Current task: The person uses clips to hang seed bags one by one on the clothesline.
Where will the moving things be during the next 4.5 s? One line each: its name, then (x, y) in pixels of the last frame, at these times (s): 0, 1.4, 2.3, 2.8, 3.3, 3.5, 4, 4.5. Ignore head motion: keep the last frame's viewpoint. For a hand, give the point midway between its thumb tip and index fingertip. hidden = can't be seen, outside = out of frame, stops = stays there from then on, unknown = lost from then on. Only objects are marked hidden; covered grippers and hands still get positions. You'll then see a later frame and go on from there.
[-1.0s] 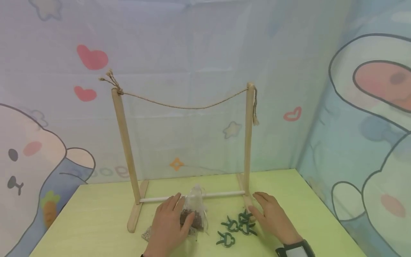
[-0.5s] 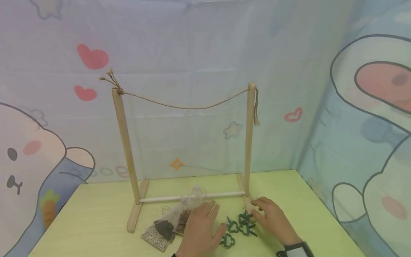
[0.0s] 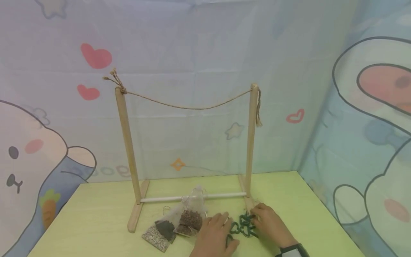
green plastic clip: (246, 219) (220, 215) (222, 213) (230, 209) (233, 211) (233, 211) (233, 209) (246, 181)
mesh bag of reddish-brown seeds: (192, 216) (192, 216) (192, 216) (201, 216) (201, 217) (201, 218) (201, 217) (204, 202)
left hand: (238, 221) (226, 208) (228, 209) (207, 188) (205, 190) (203, 191) (205, 195) (206, 182)
right hand: (253, 210) (234, 209) (232, 205) (237, 202) (239, 202) (239, 202) (240, 200) (254, 178)

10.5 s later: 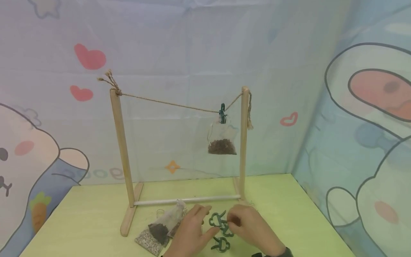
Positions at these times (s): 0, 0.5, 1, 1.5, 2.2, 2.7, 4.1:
green plastic clip: (217, 220) (212, 214) (216, 212) (221, 204) (221, 207) (220, 207) (217, 144)
mesh bag of brown seeds: (176, 229) (181, 228) (185, 227) (189, 226) (193, 225) (195, 230) (189, 172)
left hand: (221, 210) (220, 207) (217, 203) (199, 199) (203, 213) (204, 219) (200, 151)
right hand: (233, 216) (225, 202) (227, 202) (230, 196) (230, 197) (230, 197) (230, 142)

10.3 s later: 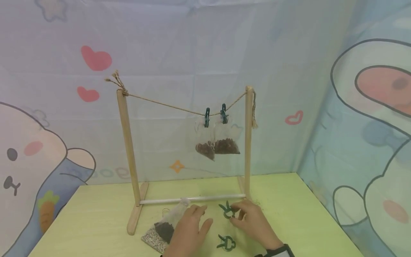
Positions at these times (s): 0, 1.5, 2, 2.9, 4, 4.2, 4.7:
green plastic clip: (228, 211) (213, 215) (220, 214) (226, 213) (223, 203) (220, 188) (209, 146)
mesh bag of black seeds: (166, 229) (166, 229) (166, 229) (175, 226) (182, 228) (182, 215) (182, 178)
left hand: (217, 207) (220, 209) (216, 205) (188, 200) (193, 201) (194, 189) (192, 152)
right hand: (233, 208) (225, 206) (230, 205) (234, 205) (234, 194) (232, 182) (221, 144)

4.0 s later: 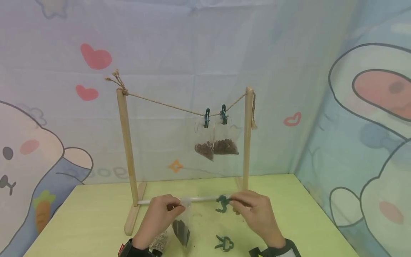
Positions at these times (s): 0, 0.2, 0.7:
green plastic clip: (222, 203) (220, 188) (209, 146)
mesh bag of black seeds: (182, 228) (183, 214) (184, 177)
left hand: (192, 201) (193, 190) (191, 152)
right hand: (233, 194) (231, 182) (221, 144)

